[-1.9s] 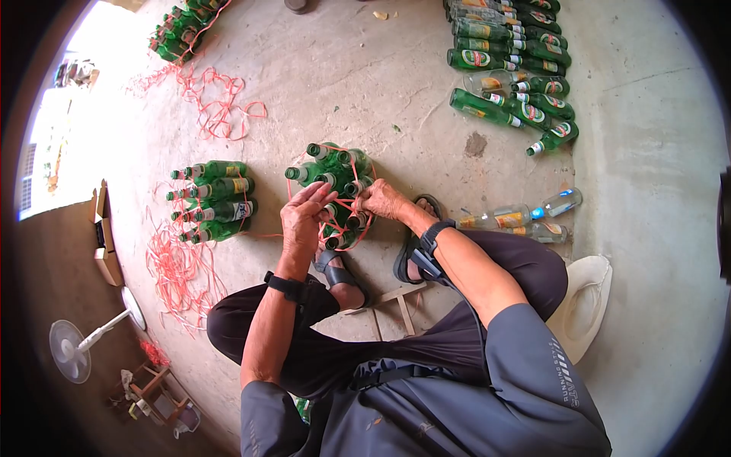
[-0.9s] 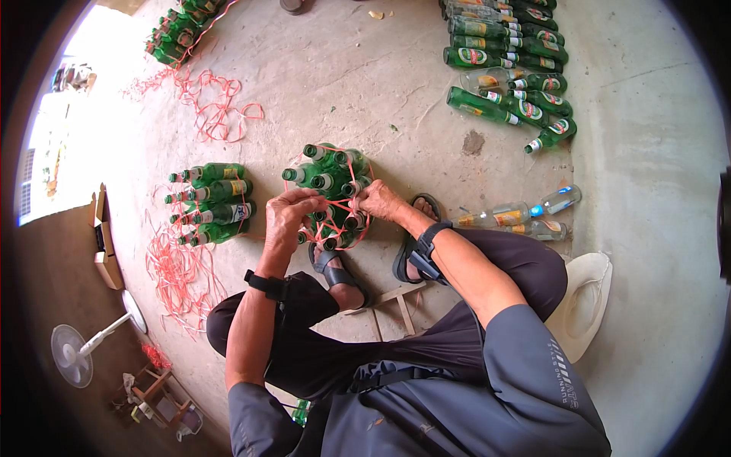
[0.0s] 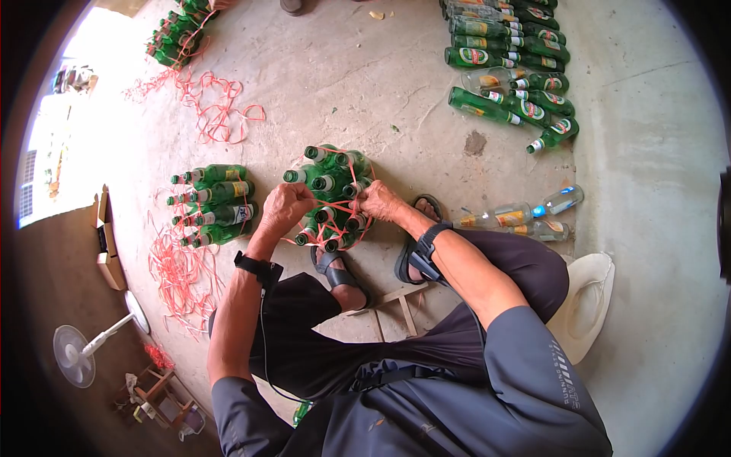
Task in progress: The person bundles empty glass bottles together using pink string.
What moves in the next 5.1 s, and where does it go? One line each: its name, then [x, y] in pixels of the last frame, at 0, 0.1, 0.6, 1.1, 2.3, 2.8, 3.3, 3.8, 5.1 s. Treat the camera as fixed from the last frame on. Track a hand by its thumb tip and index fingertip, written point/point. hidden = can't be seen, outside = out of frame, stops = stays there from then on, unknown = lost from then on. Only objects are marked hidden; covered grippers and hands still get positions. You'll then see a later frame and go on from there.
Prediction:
left hand: [310, 204]/[307, 201] [311, 200]/[312, 198] [308, 189]/[314, 181] [316, 199]/[320, 188] [315, 182]/[317, 182] [312, 180]/[311, 177] [311, 176]/[312, 179] [309, 176]/[312, 178] [299, 186]/[296, 188]
right hand: [356, 208]/[352, 210] [357, 208]/[352, 210] [371, 220]/[369, 220] [372, 214]/[376, 221] [356, 218]/[374, 223] [356, 216]/[367, 222] [349, 212]/[361, 219] [351, 212]/[363, 212] [353, 209]/[360, 211]

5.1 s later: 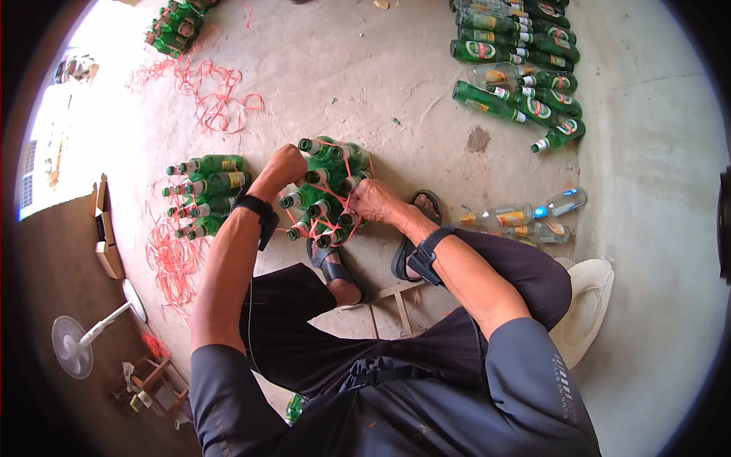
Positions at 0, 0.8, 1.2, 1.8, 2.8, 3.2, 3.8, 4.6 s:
left hand: [295, 179]/[292, 181] [305, 182]/[320, 169] [318, 187]/[320, 174] [317, 183]/[320, 172] [312, 188]/[320, 175] [315, 187]/[321, 174] [327, 211]/[322, 177] [338, 224]/[337, 217]
right hand: [349, 205]/[357, 207] [364, 196]/[366, 198] [371, 206]/[381, 209] [372, 215]/[370, 211] [333, 179]/[343, 175] [340, 172]/[343, 170] [337, 175]/[343, 177] [347, 172]/[353, 174]

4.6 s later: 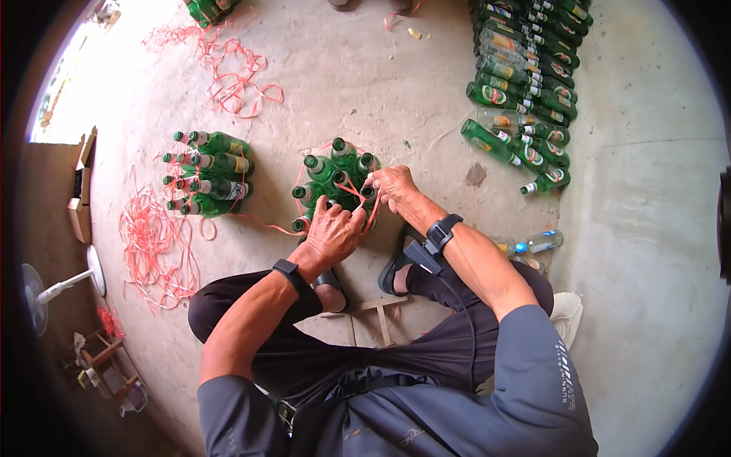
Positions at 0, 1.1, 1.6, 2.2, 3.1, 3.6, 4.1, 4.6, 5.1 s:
pink plastic string: [362, 197] [364, 195] [364, 198] [367, 198] [362, 202] [360, 200] [354, 209] [356, 207] [358, 200]
left hand: [354, 226]/[355, 219] [348, 200]/[349, 197] [345, 207]/[351, 200] [351, 206]/[359, 198] [347, 191]/[346, 187] [348, 193]/[349, 188] [356, 202]/[347, 194] [364, 210]/[345, 208] [358, 208]/[350, 189]
right hand: [369, 179]/[375, 182] [364, 182]/[365, 187] [366, 181]/[366, 185] [366, 182]/[366, 187] [366, 176]/[369, 184] [363, 171]/[369, 180] [348, 171]/[355, 173] [344, 167]/[347, 171] [360, 184]/[366, 189]

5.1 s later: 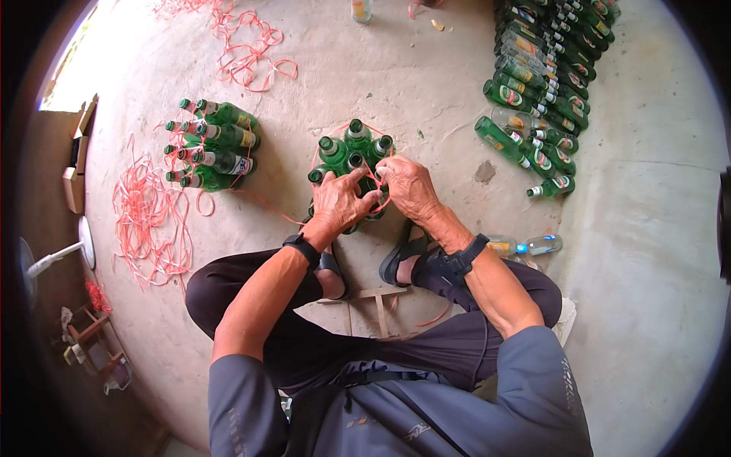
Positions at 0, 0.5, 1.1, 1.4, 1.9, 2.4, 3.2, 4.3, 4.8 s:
pink plastic string: [377, 185] [377, 196] [379, 200] [379, 197] [379, 202] stops
left hand: [374, 193]/[366, 173] [365, 195]/[365, 171] [373, 192]/[369, 172] [370, 188]/[370, 175] [374, 191]/[372, 174] [377, 189]/[371, 162] [377, 189]/[372, 160] [365, 181]/[373, 159] [365, 178]/[370, 159]
right hand: [381, 169]/[385, 174] [400, 185]/[395, 193] [394, 191]/[388, 187] [399, 193]/[396, 190] [405, 194]/[400, 196] [410, 196]/[405, 197] [420, 180]/[408, 191] [407, 182]/[401, 197] [409, 186]/[407, 194]

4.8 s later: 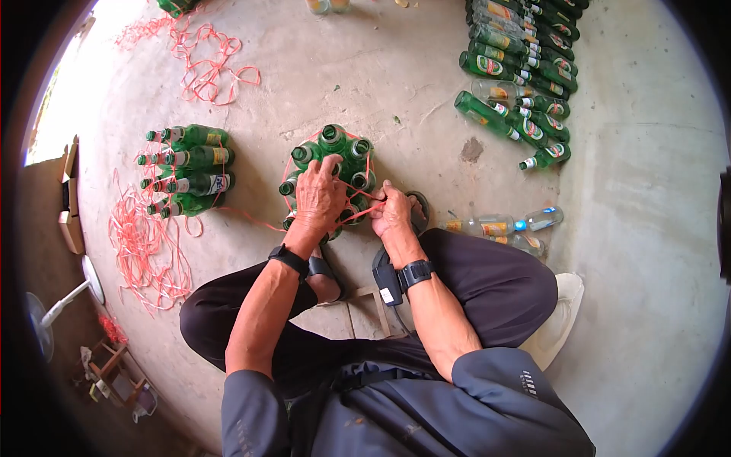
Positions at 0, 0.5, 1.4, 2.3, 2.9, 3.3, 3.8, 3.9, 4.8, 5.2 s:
pink plastic string: [362, 200] [359, 203] [362, 206] [348, 179] [355, 180] [374, 181] [371, 182] [368, 185] [354, 190] [356, 182]
left hand: [335, 181]/[337, 160] [340, 183]/[337, 163] [344, 187]/[339, 165] [349, 185]/[340, 160] [355, 178]/[340, 156] [355, 173]/[336, 161] [358, 174]/[337, 163] [355, 174]/[338, 162] [351, 175]/[357, 169] [352, 168]/[350, 167]
right hand: [387, 180]/[385, 189] [384, 187]/[382, 193] [387, 191]/[381, 205] [329, 160]/[348, 156] [333, 158]/[347, 151] [383, 155]/[393, 153] [381, 163]/[386, 167] [370, 166]/[372, 171] [358, 161]/[360, 162] [359, 164]/[357, 163]

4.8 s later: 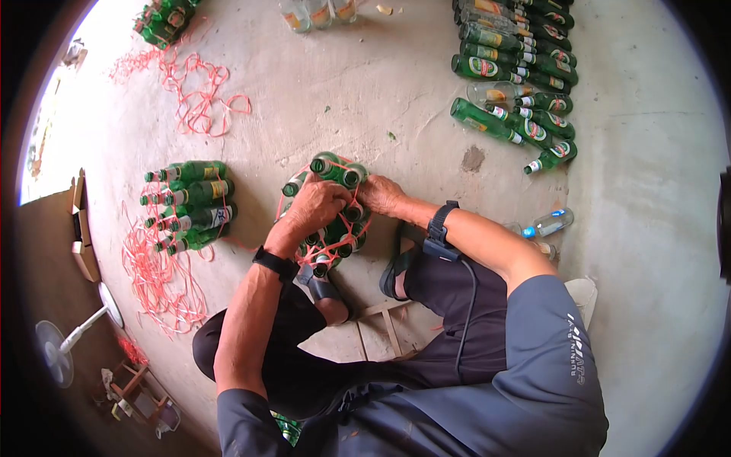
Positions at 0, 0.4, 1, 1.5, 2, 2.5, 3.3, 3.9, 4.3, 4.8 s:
pink plastic string: [348, 219] [348, 212] [347, 212] [347, 206] [353, 204] [351, 204] [342, 207] [332, 206] [329, 204] [325, 204]
left hand: [342, 205]/[348, 198] [342, 199]/[340, 197] [340, 195]/[337, 193] [330, 196]/[329, 195] [343, 206]/[349, 196] [345, 201]/[342, 202] [329, 211]/[326, 212] [309, 207]/[306, 207] stops
right hand: [349, 188]/[354, 187] [348, 194]/[348, 192] [346, 194]/[360, 203] [351, 197]/[359, 206] [350, 194]/[346, 196] [346, 198]/[353, 202] [347, 199]/[354, 209] [342, 200]/[349, 211] stops

